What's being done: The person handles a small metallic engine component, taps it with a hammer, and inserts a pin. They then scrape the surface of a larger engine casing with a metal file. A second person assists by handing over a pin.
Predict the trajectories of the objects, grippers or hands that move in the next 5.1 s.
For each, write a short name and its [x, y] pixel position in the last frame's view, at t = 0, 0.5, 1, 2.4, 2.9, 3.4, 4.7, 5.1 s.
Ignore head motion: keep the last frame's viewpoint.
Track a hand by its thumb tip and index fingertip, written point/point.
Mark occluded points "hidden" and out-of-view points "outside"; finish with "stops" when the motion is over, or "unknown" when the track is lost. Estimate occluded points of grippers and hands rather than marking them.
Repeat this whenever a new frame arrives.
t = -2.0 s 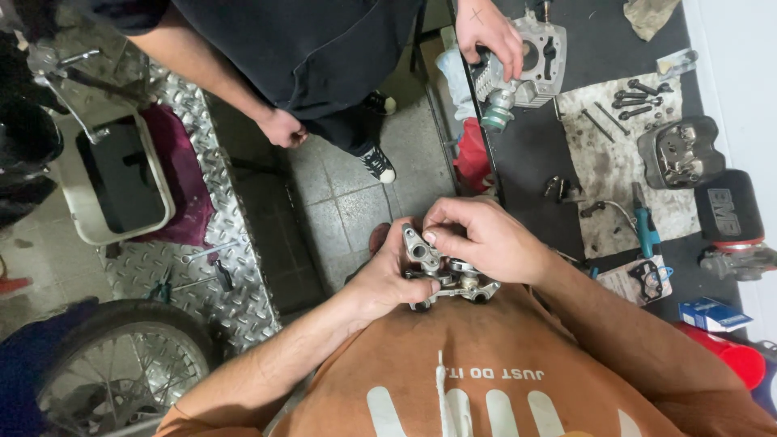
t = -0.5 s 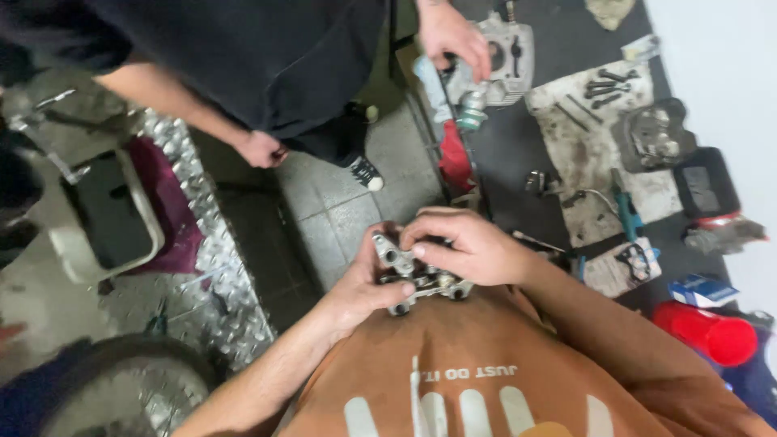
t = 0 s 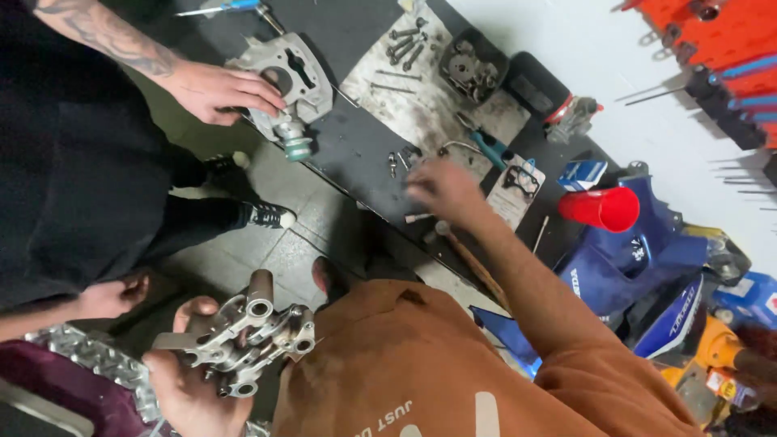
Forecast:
small metal rocker arm assembly: [246, 340] [333, 302] [355, 316] [331, 314] [324, 308] [332, 304] [354, 295] [326, 298]
slim metal socket tool: [419, 217] [406, 219] [427, 200] [398, 204] [400, 210] [410, 205] stops
left hand: [145, 357]/[215, 310] [252, 289]/[282, 264] [278, 305]/[335, 282] [255, 282]/[313, 279] [250, 279]/[307, 275] [255, 279]/[311, 274] [281, 279]/[323, 270] [279, 281]/[308, 266]
right hand: [411, 195]/[411, 183] [427, 219]/[419, 212] [417, 199]/[403, 172] [401, 218]/[404, 201] [406, 220]/[405, 206] [457, 205]/[457, 192] [452, 181]/[457, 174] [339, 297]/[330, 290]

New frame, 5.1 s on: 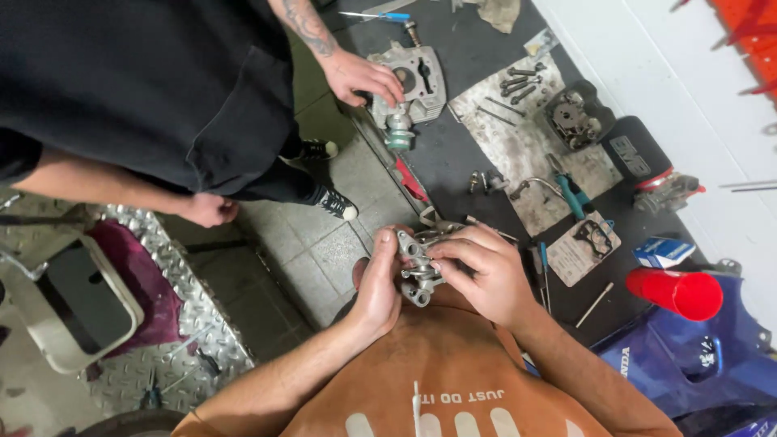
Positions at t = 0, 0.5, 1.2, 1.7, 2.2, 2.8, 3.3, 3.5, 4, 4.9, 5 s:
small metal rocker arm assembly: [421, 262] [420, 259] [427, 244] [425, 243] [422, 238] [418, 240] [382, 219] [380, 219] [378, 223] [400, 212] [399, 214]
left hand: [384, 235]/[408, 234] [388, 233]/[403, 233] [391, 230]/[402, 221] [394, 228]/[408, 220] [392, 226]/[404, 218] [391, 227]/[404, 219] [413, 262]/[383, 219] [399, 258]/[377, 217] [410, 265]/[380, 225] [407, 260]/[382, 213] [407, 264]/[381, 218]
right hand: [438, 263]/[434, 252] [428, 259]/[428, 251] [442, 245]/[448, 236] [436, 242]/[449, 245] [427, 247]/[441, 251] [426, 247]/[443, 249] [421, 239]/[418, 257] [418, 241]/[420, 260] [418, 243]/[414, 255] [424, 251]/[438, 247] [425, 251]/[434, 245]

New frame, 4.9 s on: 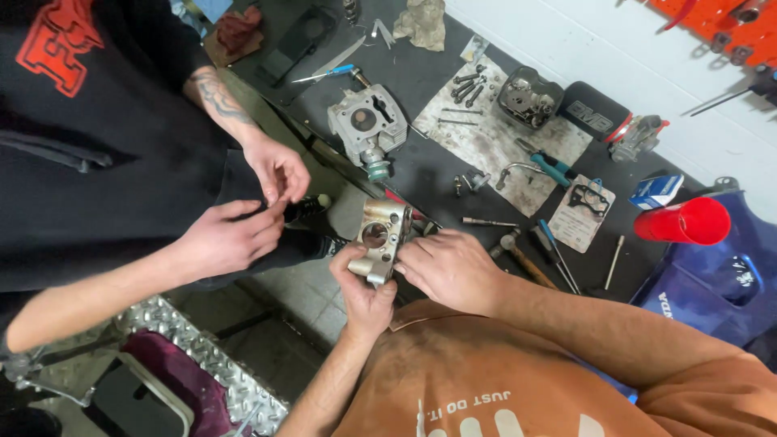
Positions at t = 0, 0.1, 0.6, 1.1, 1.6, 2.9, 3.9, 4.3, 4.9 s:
small metal rocker arm assembly: [382, 240] [381, 243] [379, 244] [379, 240] [375, 240] [318, 241] [185, 179] stops
long flat metal file blade: [340, 57] [340, 57] [340, 57] [340, 57] [340, 57] [340, 57] [340, 57] [359, 79] [353, 75]
left hand: [393, 286]/[359, 250] [394, 290]/[359, 254] [392, 288]/[360, 253] [392, 285]/[357, 250] [392, 284]/[356, 252] [264, 263]/[307, 229] [329, 309]/[330, 314] [306, 140]/[298, 135] [317, 146]/[306, 146]
right hand: [404, 273]/[415, 266] [405, 273]/[411, 265] [400, 266]/[415, 270] [396, 271]/[411, 266] [401, 256]/[409, 278] [496, 268]/[495, 282] [440, 264]/[436, 264] [522, 327]/[513, 325] [540, 313]/[531, 313]

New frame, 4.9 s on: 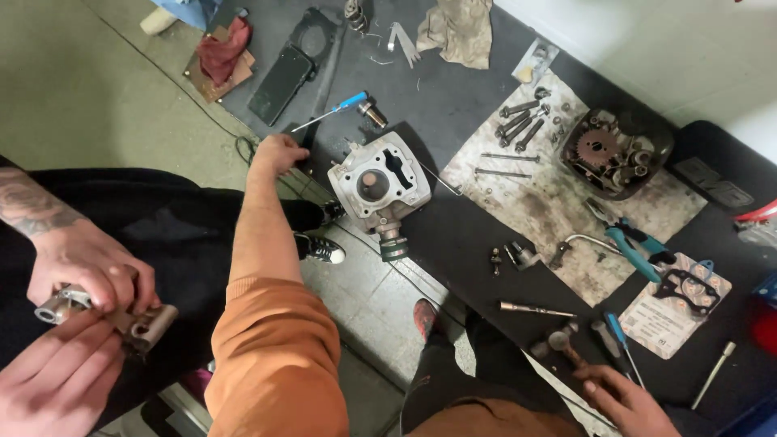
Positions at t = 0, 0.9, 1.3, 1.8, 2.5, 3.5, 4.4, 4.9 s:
large silver engine cylinder head: [379, 182] [379, 182] [379, 182] [379, 202] [375, 173] [365, 174] [374, 182] [377, 177]
long flat metal file blade: [324, 91] [372, 402] [586, 252] [426, 211] [371, 150] [360, 171] [371, 192] [382, 150]
left hand: [309, 158]/[296, 158] [349, 375]/[353, 349] [400, 279]/[356, 249] [369, 232]/[324, 174] [366, 206]/[335, 169] [359, 205]/[328, 172] [366, 208]/[332, 174] [369, 212]/[335, 176]
right hand: [588, 387]/[577, 377] [442, 329]/[421, 316] [555, 276]/[535, 275] [472, 224]/[475, 221] [427, 175]/[440, 172] [416, 195]/[429, 193] [426, 198]/[439, 199] [424, 168]/[437, 167]

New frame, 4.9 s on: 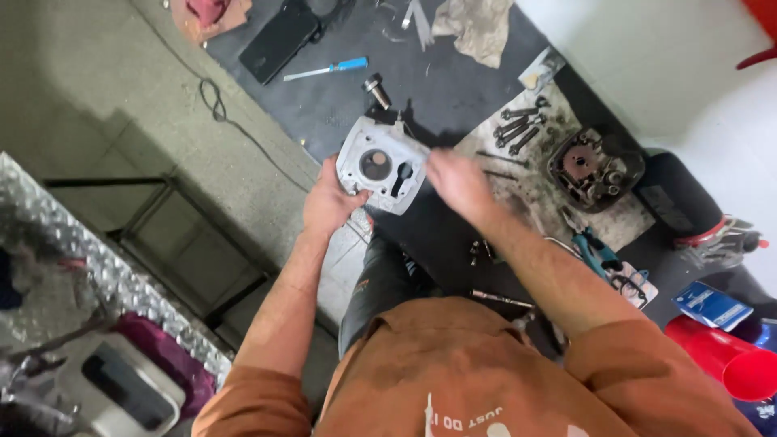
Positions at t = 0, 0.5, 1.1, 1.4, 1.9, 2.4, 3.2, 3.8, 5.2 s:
long flat metal file blade: [404, 146] [396, 144] [387, 169] [386, 168] [397, 153] [397, 160] [399, 157] [396, 150] [396, 158]
right hand: [426, 164]/[437, 164] [424, 177]/[432, 176] [410, 196]/[420, 197] [412, 190]/[423, 193] [411, 191]/[421, 196] [408, 200]/[421, 202] [406, 197]/[417, 203] [402, 190]/[412, 196] [399, 196]/[409, 198]

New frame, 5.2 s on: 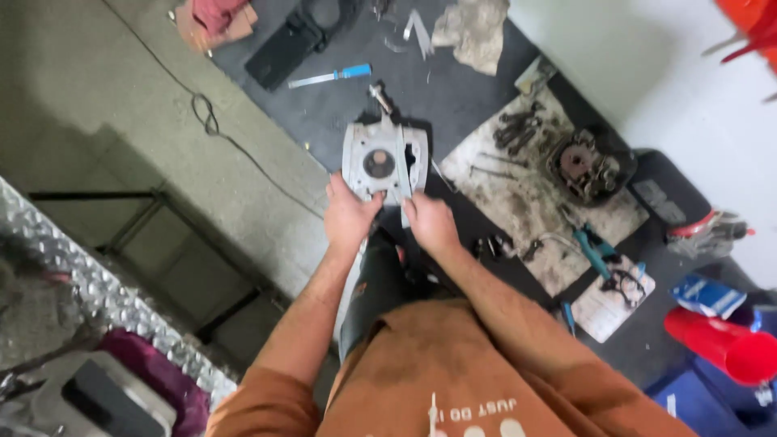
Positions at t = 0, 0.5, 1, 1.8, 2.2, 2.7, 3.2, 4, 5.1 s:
large silver engine cylinder head: [385, 163] [389, 165] [389, 164] [369, 166] [368, 163] [369, 165] [369, 167] [370, 173] [356, 168]
long flat metal file blade: [402, 164] [401, 166] [376, 171] [370, 146] [374, 141] [372, 148] [378, 154] [385, 185] [360, 137]
left hand: [382, 188]/[342, 167] [384, 192]/[344, 168] [378, 197]/[338, 145] [328, 181]/[294, 154] [329, 179]/[291, 151] [330, 179]/[292, 151] [330, 177]/[292, 149] [330, 177]/[293, 145] [350, 197]/[318, 165]
right hand: [404, 201]/[413, 203] [412, 200]/[421, 197] [412, 186]/[420, 187] [407, 161]/[416, 156] [408, 164]/[420, 162] [405, 174]/[416, 174] [407, 175]/[420, 175] [418, 201]/[430, 198] [396, 157]/[411, 149]

